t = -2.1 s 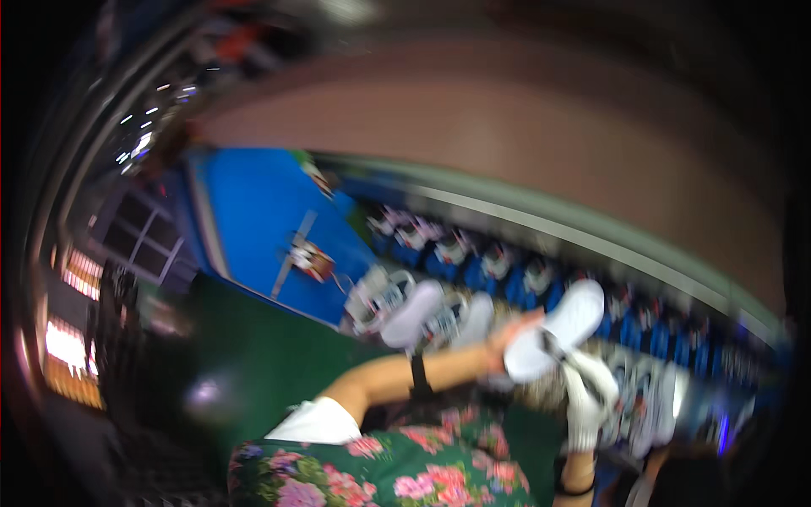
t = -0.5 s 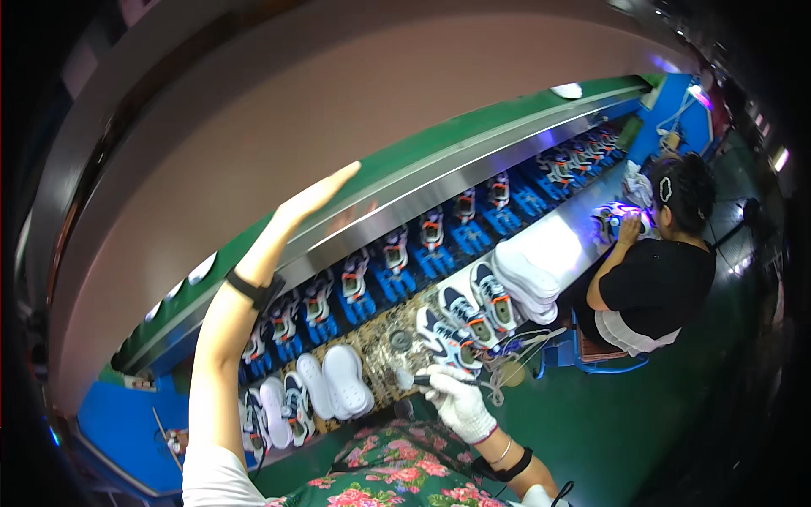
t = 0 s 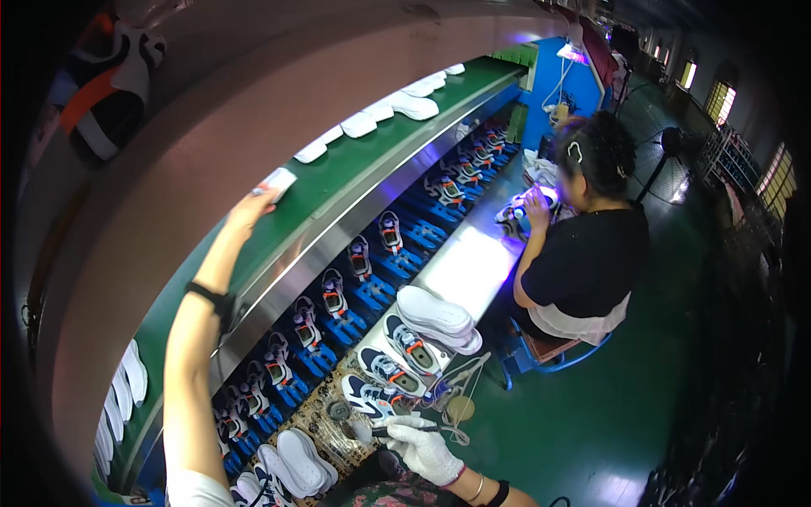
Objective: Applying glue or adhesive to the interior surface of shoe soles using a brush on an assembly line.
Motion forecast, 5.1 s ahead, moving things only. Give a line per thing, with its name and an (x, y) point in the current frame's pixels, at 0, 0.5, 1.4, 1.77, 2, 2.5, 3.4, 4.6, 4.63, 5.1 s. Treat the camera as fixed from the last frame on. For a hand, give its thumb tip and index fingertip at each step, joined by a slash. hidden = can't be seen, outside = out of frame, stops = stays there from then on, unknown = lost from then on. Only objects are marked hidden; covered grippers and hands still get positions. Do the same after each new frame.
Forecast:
glue brush with feed tube: (373, 432) (306, 445) (269, 453) (269, 479) (268, 477) (285, 500) (268, 441) (255, 463) (256, 466) (281, 490)
white shoe sole: (276, 184) (242, 439) (252, 491) (250, 477) (240, 477) (229, 471) (163, 384) (253, 472) (252, 472) (223, 467)
left hand: (275, 190)/(270, 188) (237, 433)/(257, 418) (249, 466)/(284, 454) (239, 456)/(281, 438) (231, 457)/(276, 442) (216, 448)/(261, 433) (155, 366)/(165, 340) (259, 465)/(287, 441) (257, 463)/(284, 439) (229, 453)/(257, 425)
right hand: (395, 430)/(388, 423) (330, 444)/(318, 435) (290, 477)/(275, 465) (295, 494)/(278, 489) (293, 494)/(276, 490) outside/(291, 506) (288, 436)/(276, 427) (281, 485)/(264, 477) (283, 490)/(266, 481) (288, 498)/(270, 488)

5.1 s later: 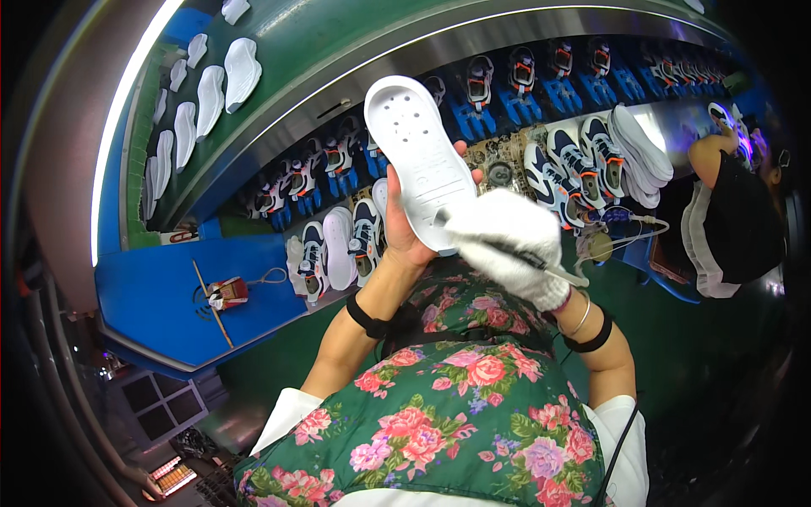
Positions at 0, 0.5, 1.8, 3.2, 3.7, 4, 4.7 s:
glue brush with feed tube: (466, 231) (424, 248) (469, 194) (519, 213) (474, 196) (471, 164) (456, 223)
white shoe sole: (421, 162) (416, 151) (357, 142) (253, 56) stops
white shoe sole: (435, 217) (435, 217) (435, 217) (436, 207) (456, 214) (464, 213) (451, 187)
left hand: (381, 163)/(446, 137) (379, 141)/(448, 130) (324, 143)/(395, 116) (452, 214)/(410, 180) (408, 192)/(469, 187) (411, 191)/(484, 178) (390, 165)/(464, 157)
right hand: (465, 246)/(455, 222) (449, 269)/(433, 258) (494, 200)/(487, 178) (539, 208)/(526, 199) (493, 212)/(491, 189) (490, 211)/(476, 187) (469, 256)/(457, 236)

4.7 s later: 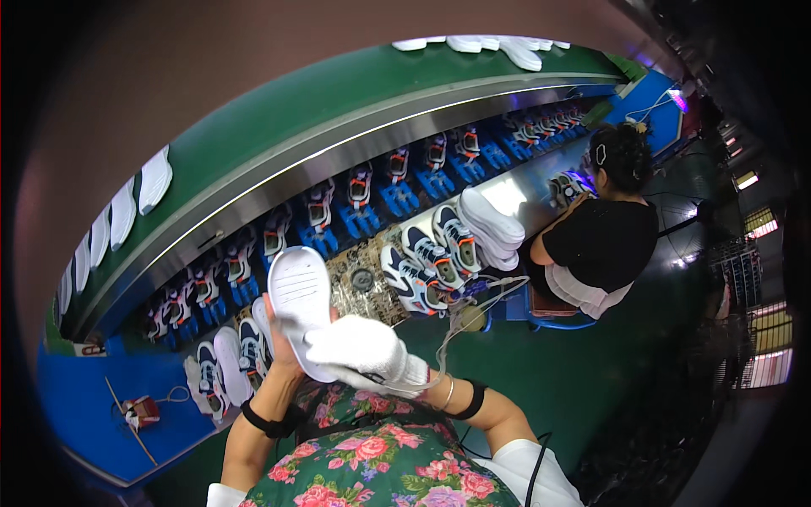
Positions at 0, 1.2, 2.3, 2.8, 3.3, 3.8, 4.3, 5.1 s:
glue brush with feed tube: (312, 340) (314, 358) (335, 314) (317, 307) (324, 306) (304, 363) (303, 345) (347, 318)
white shoe sole: (304, 311) (319, 288) (317, 304) (331, 311) (301, 290) (289, 280) (300, 265) (234, 293)
left hand: (257, 294)/(316, 279) (279, 246)/(340, 264) (276, 320)/(314, 300) (302, 312)/(341, 300) (268, 293)/(323, 271) (249, 278)/(307, 260) (259, 259)/(317, 256) (190, 304)/(253, 273)
right hand: (329, 364)/(313, 350) (334, 376)/(323, 370) (358, 335)/(353, 319) (342, 342)/(323, 331) (344, 337)/(333, 324) (332, 375)/(317, 366) (335, 372)/(314, 366) (365, 326)/(357, 311)

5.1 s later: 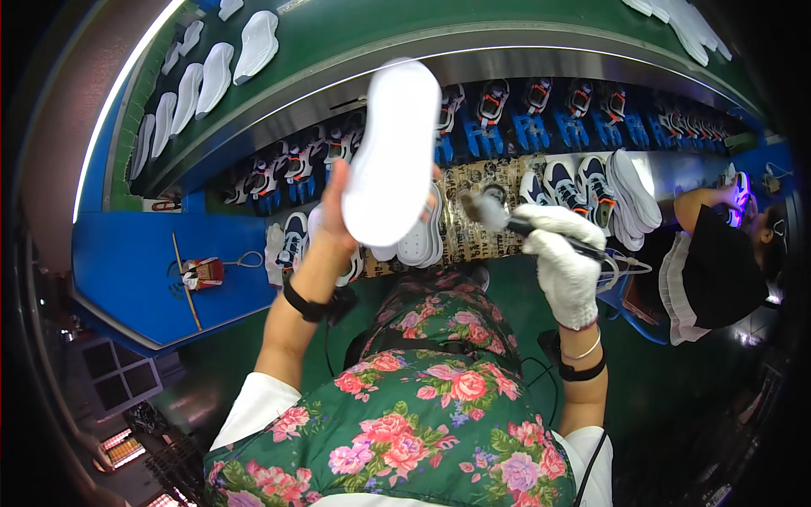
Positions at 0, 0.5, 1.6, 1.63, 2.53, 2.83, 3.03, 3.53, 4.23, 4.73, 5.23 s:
glue brush with feed tube: (516, 224) (531, 231) (522, 183) (513, 191) (483, 235) (476, 241) (452, 277) (460, 282) (481, 234) (480, 220) (488, 208)
white shoe sole: (392, 152) (328, 9) stops
white shoe sole: (418, 241) (418, 241) (491, 226) (493, 230) (470, 197) (460, 185) (461, 189) (466, 205) (453, 217) (481, 221) (470, 178)
left hand: (324, 154)/(413, 140) (416, 175)/(412, 159) (443, 191)/(505, 195) (443, 193)/(504, 199) (406, 165)/(490, 197) (395, 156)/(483, 188) (399, 142)/(482, 166) (431, 158)/(487, 197) (401, 205)/(453, 204) (446, 206)/(491, 210) (419, 163)/(484, 163)
right hand: (532, 240)/(530, 221) (549, 238)/(546, 224) (521, 235)/(520, 215) (512, 244)/(510, 224) (492, 279)/(489, 262) (485, 282)/(481, 269) (474, 304)/(468, 292) (480, 285)/(476, 271) (494, 261)/(497, 243) (498, 260)/(492, 240) (490, 252)/(491, 234)

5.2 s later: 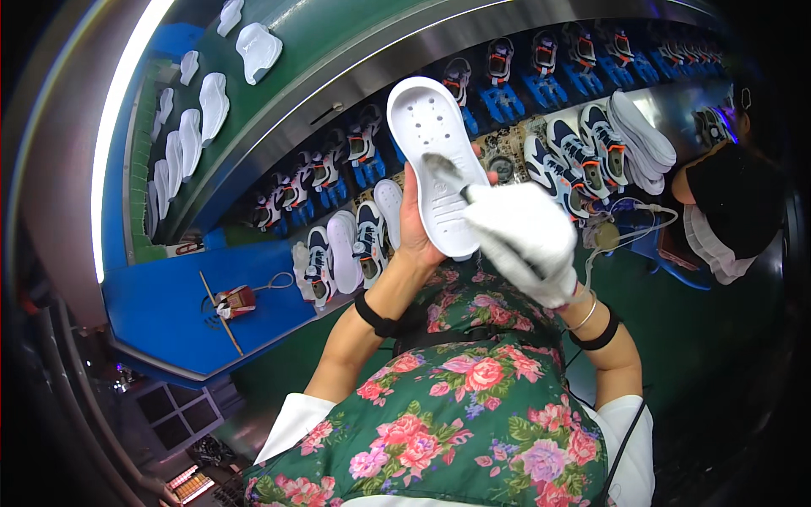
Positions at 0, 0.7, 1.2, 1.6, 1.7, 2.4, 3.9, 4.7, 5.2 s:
glue brush with feed tube: (465, 193) (442, 250) (436, 268) (484, 152) (475, 161) (528, 207) (470, 178) (441, 181) (413, 260)
white shoe sole: (438, 167) (433, 157) (435, 149) (446, 182) (445, 184) hidden (274, 41) stops
white shoe sole: (389, 210) (389, 210) (389, 210) (389, 210) (389, 210) (389, 210) (455, 205) (421, 201) (396, 187)
left hand: (397, 163)/(464, 146) (390, 150)/(457, 136) (400, 136)/(468, 138) (420, 170)/(472, 172) (415, 173)/(467, 172) outside (400, 189)/(469, 168) (367, 189)/(431, 164) (348, 181)/(429, 175)
right hand: (480, 236)/(473, 219) (468, 277)/(454, 267) (465, 283)/(453, 269) (496, 189)/(491, 172) (494, 191)/(488, 175) (550, 212)/(543, 197) (491, 204)/(490, 180) (461, 227)/(447, 205) (445, 274)/(429, 261)

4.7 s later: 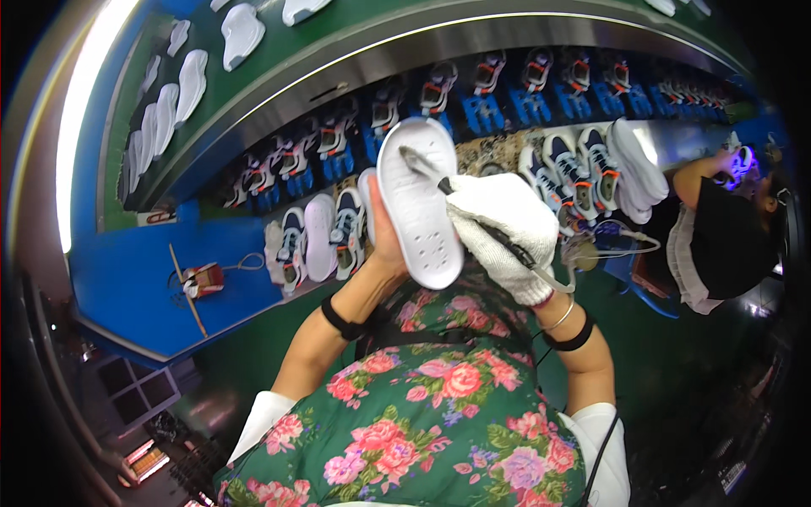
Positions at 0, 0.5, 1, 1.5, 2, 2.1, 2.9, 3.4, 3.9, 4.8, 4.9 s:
glue brush with feed tube: (446, 185) (403, 262) (411, 253) (428, 230) (444, 219) (445, 215) (453, 198) (460, 244) (405, 274) (423, 234) (420, 234)
white shoe sole: (421, 203) (396, 184) (400, 183) (403, 192) (423, 199) (421, 195) (439, 201) (415, 171) (409, 167) (406, 188) (408, 194)
left hand: (359, 180)/(429, 162) (340, 169)/(427, 174) (344, 149)/(427, 156) (381, 171)/(430, 182) (370, 188)/(420, 182) (365, 198)/(418, 184) (406, 191)/(461, 182) (374, 163)/(446, 149) (367, 148)/(445, 154) (375, 170)/(430, 176) (378, 176)/(430, 180)
right hand: (459, 235)/(450, 211) (434, 280)/(421, 266) (432, 281)/(417, 271) (448, 246)/(444, 230) (459, 248)/(457, 229) (464, 248)/(463, 226) (469, 245)/(454, 225) (451, 257)/(446, 238) (430, 289)/(423, 274) (437, 248)/(432, 231) (441, 242)/(436, 226)

